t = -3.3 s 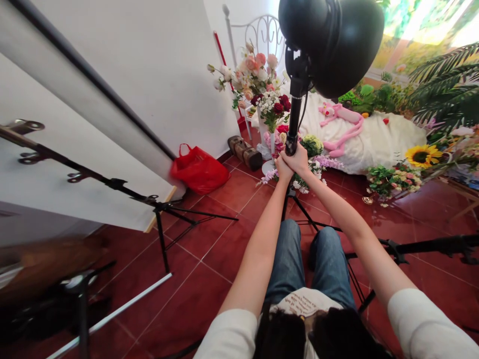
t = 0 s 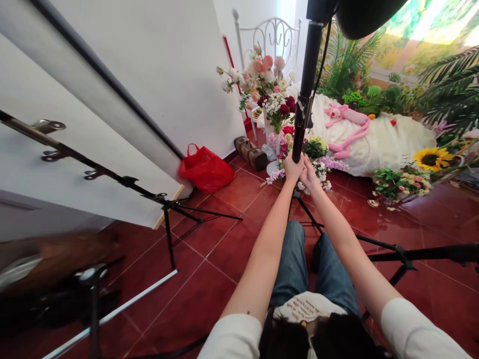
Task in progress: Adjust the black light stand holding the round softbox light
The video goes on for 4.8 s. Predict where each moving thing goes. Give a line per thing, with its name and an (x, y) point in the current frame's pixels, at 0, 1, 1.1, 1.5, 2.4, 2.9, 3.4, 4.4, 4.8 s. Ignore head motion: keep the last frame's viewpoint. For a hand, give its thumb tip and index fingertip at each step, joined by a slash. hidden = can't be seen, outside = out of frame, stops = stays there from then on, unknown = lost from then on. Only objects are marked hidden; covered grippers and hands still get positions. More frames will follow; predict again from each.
black light stand with dome reflector lamp: (302, 110) (301, 109) (300, 170) stops
black light stand with round yellow LED light: (460, 253) (460, 253) (460, 253) (460, 253) outside outside outside outside outside
left hand: (302, 153)/(301, 155) (301, 173)/(294, 168) (310, 187)/(304, 181) (405, 223)/(404, 219) outside outside outside outside/(477, 239) outside/(478, 242)
right hand: (303, 156)/(304, 159) (384, 253)/(381, 247) (394, 260)/(391, 253) (430, 287)/(424, 281) outside outside (475, 269)/(467, 265) outside outside

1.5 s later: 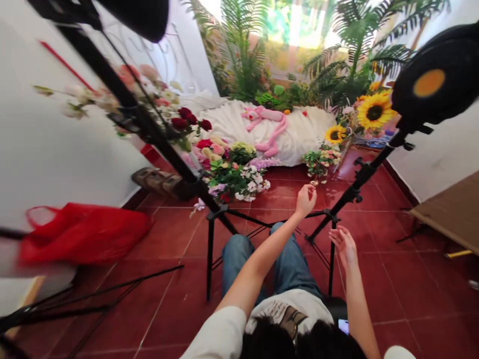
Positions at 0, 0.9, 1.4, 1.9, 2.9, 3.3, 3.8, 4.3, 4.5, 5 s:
black light stand with round yellow LED light: (365, 174) (365, 173) (365, 173) (364, 173) (380, 152) (387, 143) (385, 146) stops
left hand: (314, 191)/(314, 189) (362, 188)/(358, 185) (361, 188)/(359, 184) (362, 188)/(359, 185) (359, 185)/(357, 182) stops
right hand: (340, 231)/(339, 228) (362, 193)/(359, 201) (360, 194)/(361, 201) (357, 203)/(353, 202) (363, 151)/(367, 155) (367, 142)/(373, 147) (356, 200)/(364, 192) (364, 193)/(357, 203) (365, 192)/(355, 202) (356, 200)/(361, 205)

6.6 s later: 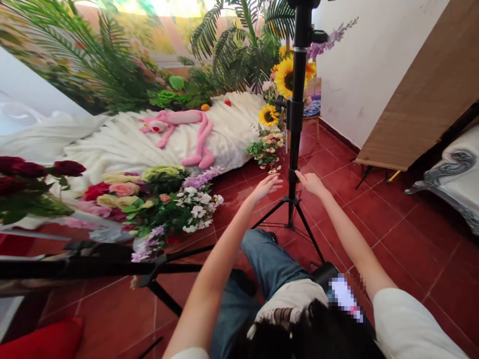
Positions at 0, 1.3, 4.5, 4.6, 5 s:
black light stand with dome reflector lamp: (94, 267) outside outside outside outside
left hand: (279, 177)/(282, 176) outside/(49, 262) (62, 251)/(43, 255) (65, 250)/(43, 253) (73, 251)/(51, 252)
right hand: (296, 173)/(300, 186) (103, 244)/(142, 247) outside outside outside

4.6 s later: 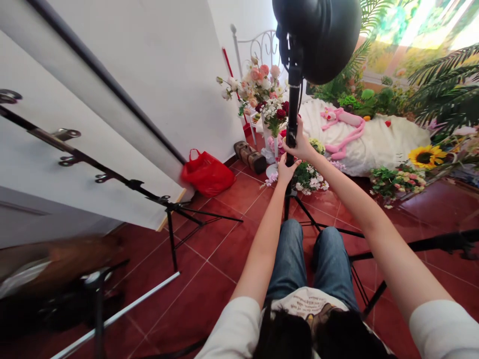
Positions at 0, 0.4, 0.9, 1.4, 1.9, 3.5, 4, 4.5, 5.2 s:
black light stand with dome reflector lamp: (292, 130) (291, 139) (291, 142) (291, 140) (290, 143) (291, 145) (291, 145) (290, 144) (291, 153)
left hand: (300, 160)/(293, 155) (296, 161)/(292, 156) (300, 157)/(290, 155) (299, 157)/(290, 157) (299, 157)/(291, 157) (298, 158)/(290, 157) (298, 157)/(289, 154) (298, 156)/(292, 157) (340, 194)/(334, 189)
right hand: (281, 144)/(287, 116) (282, 153)/(290, 133) (301, 164)/(299, 157) (301, 156)/(300, 153) unknown

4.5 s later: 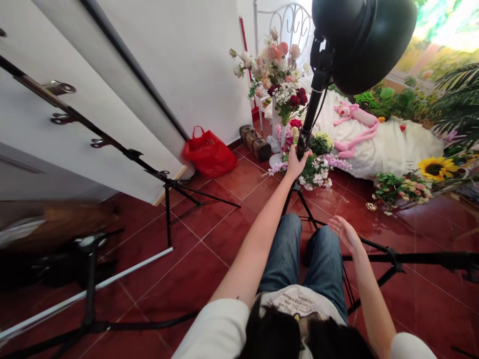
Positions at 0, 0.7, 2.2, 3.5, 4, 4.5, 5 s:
black light stand with dome reflector lamp: (305, 136) (303, 146) stops
black light stand with round yellow LED light: (458, 260) (458, 260) outside outside outside outside outside
left hand: (311, 150)/(303, 149) (347, 196)/(341, 190) outside outside (475, 262)/(473, 255) (468, 260)/(467, 256) unknown
right hand: (338, 218)/(336, 217) (402, 270)/(399, 267) (475, 267)/(477, 282) outside outside outside outside

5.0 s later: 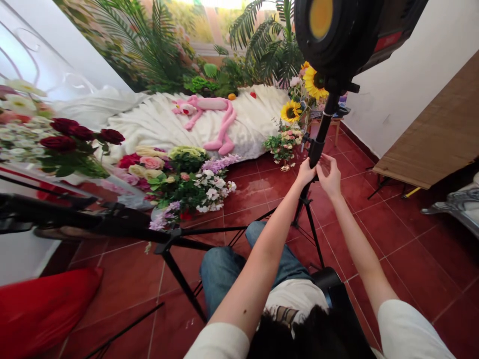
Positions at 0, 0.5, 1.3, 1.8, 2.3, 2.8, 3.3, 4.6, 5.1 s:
black light stand with dome reflector lamp: (64, 216) (64, 216) (64, 216) (64, 216) (64, 216) (64, 216) outside outside outside
black light stand with round yellow LED light: (316, 149) (315, 151) (317, 151) (316, 149) (307, 177) stops
right hand: (317, 165)/(320, 156) (317, 181)/(321, 183) (319, 172)/(317, 183) (319, 176)/(321, 182) (313, 181)/(306, 188) (201, 188)/(206, 204) (91, 206)/(119, 210) (115, 195)/(112, 198) (7, 232)/(40, 220)

